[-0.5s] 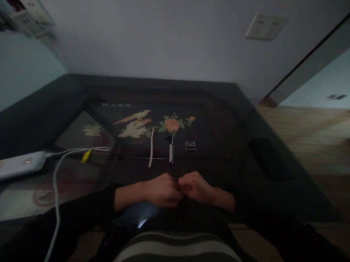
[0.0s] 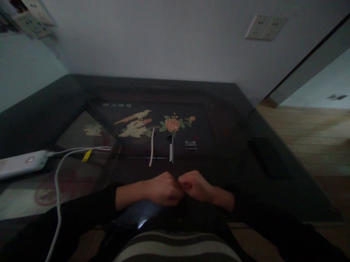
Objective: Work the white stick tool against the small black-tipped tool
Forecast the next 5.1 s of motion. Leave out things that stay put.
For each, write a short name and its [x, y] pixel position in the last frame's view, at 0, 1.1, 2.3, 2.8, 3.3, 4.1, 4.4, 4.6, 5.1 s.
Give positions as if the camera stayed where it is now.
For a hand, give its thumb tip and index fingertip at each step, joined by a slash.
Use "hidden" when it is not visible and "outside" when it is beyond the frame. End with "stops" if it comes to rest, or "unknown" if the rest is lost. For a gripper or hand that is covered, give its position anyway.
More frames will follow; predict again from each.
silver and black razor handle: [171, 149] [171, 149] [178, 148] [185, 152] [190, 149] stops
small black and green razor cartridge: [170, 137] [170, 137] [180, 132] [187, 140] [178, 145] stops
left hand: [176, 198]/[170, 201] [177, 161]/[170, 164] [181, 148]/[176, 151] [185, 160]/[182, 155] [177, 145]/[176, 140] [178, 148]/[179, 143] stops
right hand: [182, 186]/[189, 189] [189, 157]/[202, 163] [188, 147]/[187, 145] [186, 149]/[183, 150] [187, 152]/[185, 144] [187, 154]/[183, 145] stops

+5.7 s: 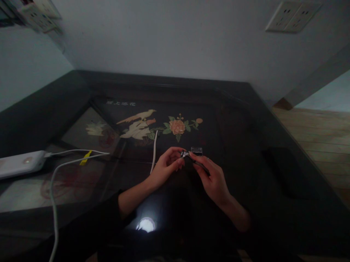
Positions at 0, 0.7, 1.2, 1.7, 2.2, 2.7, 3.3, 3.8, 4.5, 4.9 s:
silver and black razor handle: [197, 163] [200, 161] [201, 160] [201, 159] [210, 152] [201, 168] [181, 164] [181, 165] [181, 159] [179, 161]
small black and green razor cartridge: [182, 155] [182, 154] [182, 154] [182, 154] [183, 154] [179, 159] [160, 147] [170, 159] [175, 163] [175, 162]
left hand: [185, 159]/[185, 152] [183, 157]/[184, 151] [186, 163]/[183, 148] [186, 163]/[183, 148] [187, 163]/[185, 149] [183, 167]/[181, 151] [164, 154]/[163, 141] [171, 166]/[174, 152] [175, 171]/[177, 157] [176, 172]/[177, 156]
right hand: [195, 165]/[187, 155] [197, 163]/[190, 153] [197, 163]/[195, 149] [198, 162]/[194, 151] [204, 154]/[203, 148] [197, 159]/[195, 148] [184, 159]/[183, 154] [186, 157]/[184, 156] [181, 164]/[181, 163] [181, 162]/[180, 164]

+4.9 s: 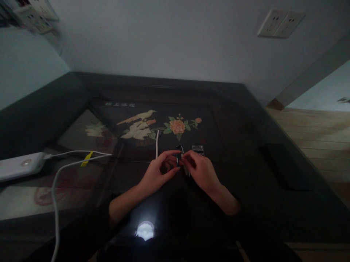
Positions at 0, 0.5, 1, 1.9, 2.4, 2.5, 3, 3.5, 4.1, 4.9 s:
small black and green razor cartridge: [178, 159] [178, 162] [178, 161] [182, 165] [181, 172] [181, 174] [182, 177] [182, 177] [181, 185] [182, 213]
left hand: [179, 169]/[180, 153] [180, 170]/[179, 155] [180, 170]/[178, 156] [176, 159]/[182, 167] [177, 166]/[178, 170] [177, 168]/[178, 172] [179, 174]/[179, 175] [178, 173]/[175, 176] [176, 183]/[173, 187] [175, 214]/[174, 207]
right hand: [183, 160]/[182, 161] [180, 162]/[180, 164] [180, 162]/[179, 165] [182, 161]/[183, 166] [179, 169]/[181, 174] [179, 170]/[181, 175] [180, 173]/[182, 177] [180, 171]/[181, 174] [178, 159]/[176, 163] [162, 149]/[159, 142]

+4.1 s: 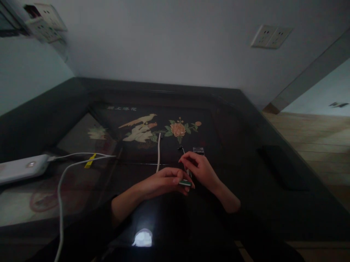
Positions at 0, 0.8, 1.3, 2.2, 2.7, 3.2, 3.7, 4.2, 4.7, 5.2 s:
small black and green razor cartridge: [185, 183] [187, 210] [174, 141] [180, 143] [180, 144] [180, 145] [181, 146] stops
white toothbrush: [159, 153] [162, 150] [206, 149] [196, 159] [196, 159] [196, 159] [196, 158] [194, 159] [196, 158] [199, 157]
left hand: [181, 181]/[177, 186] [181, 210]/[179, 205] [171, 142]/[170, 144] [178, 144]/[176, 148] [179, 145]/[177, 149] [180, 145]/[178, 149] [182, 147]/[177, 149] [181, 147]/[178, 150] [180, 146]/[180, 151] [181, 148]/[182, 150]
right hand: [181, 159]/[179, 163] [164, 151]/[162, 144] [207, 155]/[203, 140] [195, 163]/[191, 151] [195, 163]/[191, 152] [195, 164]/[191, 152] [196, 164]/[191, 153] [196, 165]/[189, 155] [197, 164]/[191, 153] [200, 163]/[192, 153]

